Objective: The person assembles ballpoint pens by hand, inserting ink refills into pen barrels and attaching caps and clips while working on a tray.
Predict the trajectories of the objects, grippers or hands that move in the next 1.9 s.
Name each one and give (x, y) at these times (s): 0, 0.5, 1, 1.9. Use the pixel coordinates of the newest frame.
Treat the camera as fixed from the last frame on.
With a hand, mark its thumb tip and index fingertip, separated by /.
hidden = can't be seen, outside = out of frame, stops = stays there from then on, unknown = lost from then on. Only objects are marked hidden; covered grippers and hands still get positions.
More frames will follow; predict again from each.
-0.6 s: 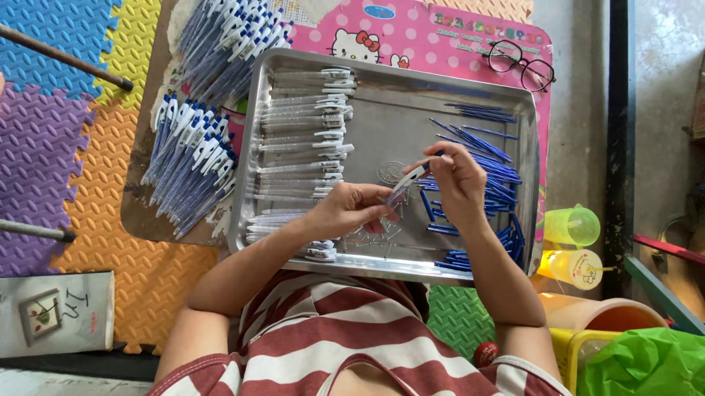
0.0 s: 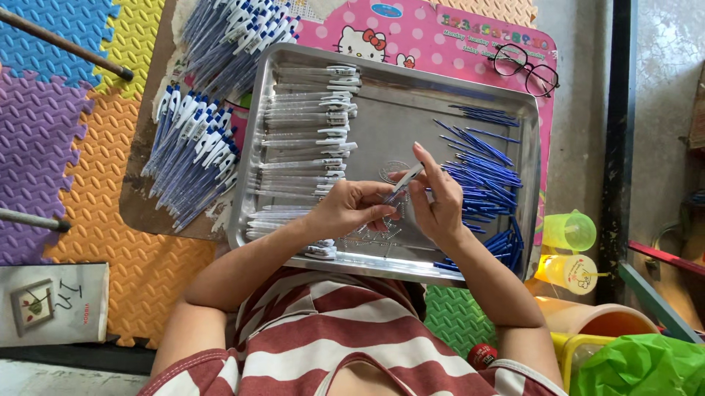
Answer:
white and clear ballpoint pen: (405, 180) (416, 192) (414, 189) (413, 184)
right hand: (417, 182)/(417, 147) (444, 169)/(437, 169) (442, 168)/(438, 163) (417, 185)/(383, 166)

